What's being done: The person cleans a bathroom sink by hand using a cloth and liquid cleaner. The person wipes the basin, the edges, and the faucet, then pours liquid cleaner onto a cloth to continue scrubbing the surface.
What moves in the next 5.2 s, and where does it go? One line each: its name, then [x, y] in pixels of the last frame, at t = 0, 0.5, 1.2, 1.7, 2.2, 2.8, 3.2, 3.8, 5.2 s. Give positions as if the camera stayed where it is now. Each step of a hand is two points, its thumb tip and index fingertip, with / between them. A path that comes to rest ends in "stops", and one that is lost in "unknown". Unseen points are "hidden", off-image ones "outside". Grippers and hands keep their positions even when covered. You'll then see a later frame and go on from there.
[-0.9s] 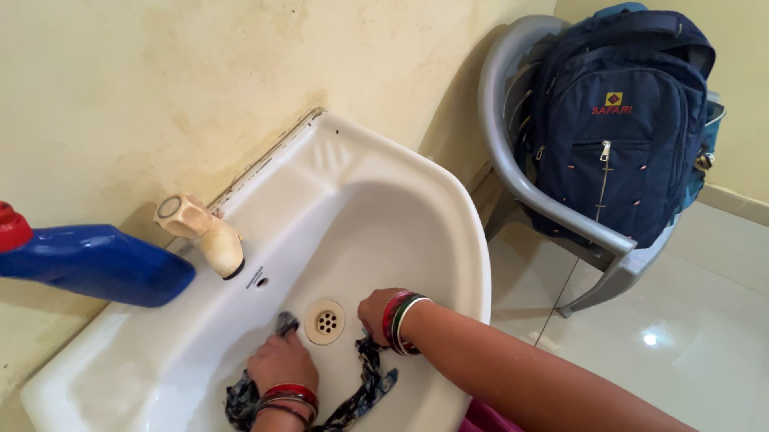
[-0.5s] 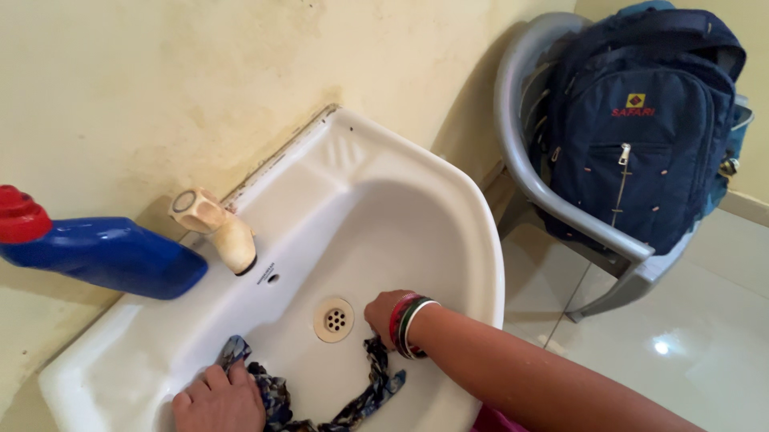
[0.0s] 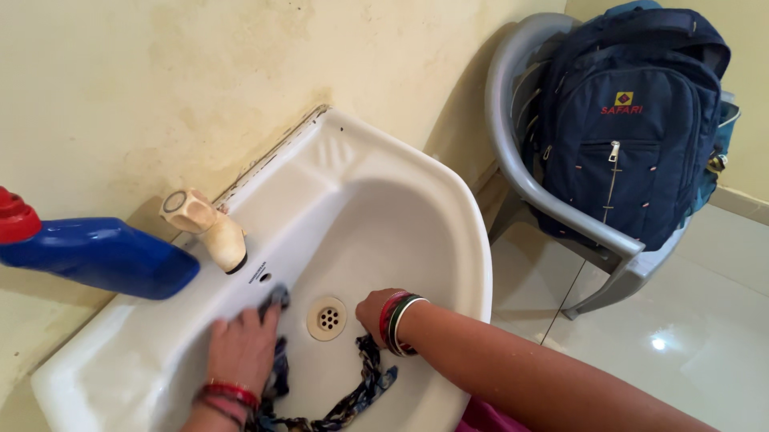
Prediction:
dark patterned cloth: [322, 414] [297, 390] [350, 374] [349, 381] [321, 352] [329, 377] [327, 381] [368, 356] [365, 359]
left hand: [261, 328]/[273, 303] [295, 281]/[292, 272] [343, 248]/[340, 247] [383, 238]/[387, 233] [272, 290]/[274, 288] [307, 297]/[312, 288] [273, 362]/[282, 343] [339, 280]/[338, 270] [208, 176]/[184, 195]
right hand: [388, 337]/[383, 331] [390, 337]/[382, 329] [394, 338]/[384, 327] [392, 341]/[380, 326] [385, 341]/[376, 333] [383, 339]/[374, 333] [386, 337]/[381, 329] [415, 294]/[413, 287] [362, 351]/[353, 319]

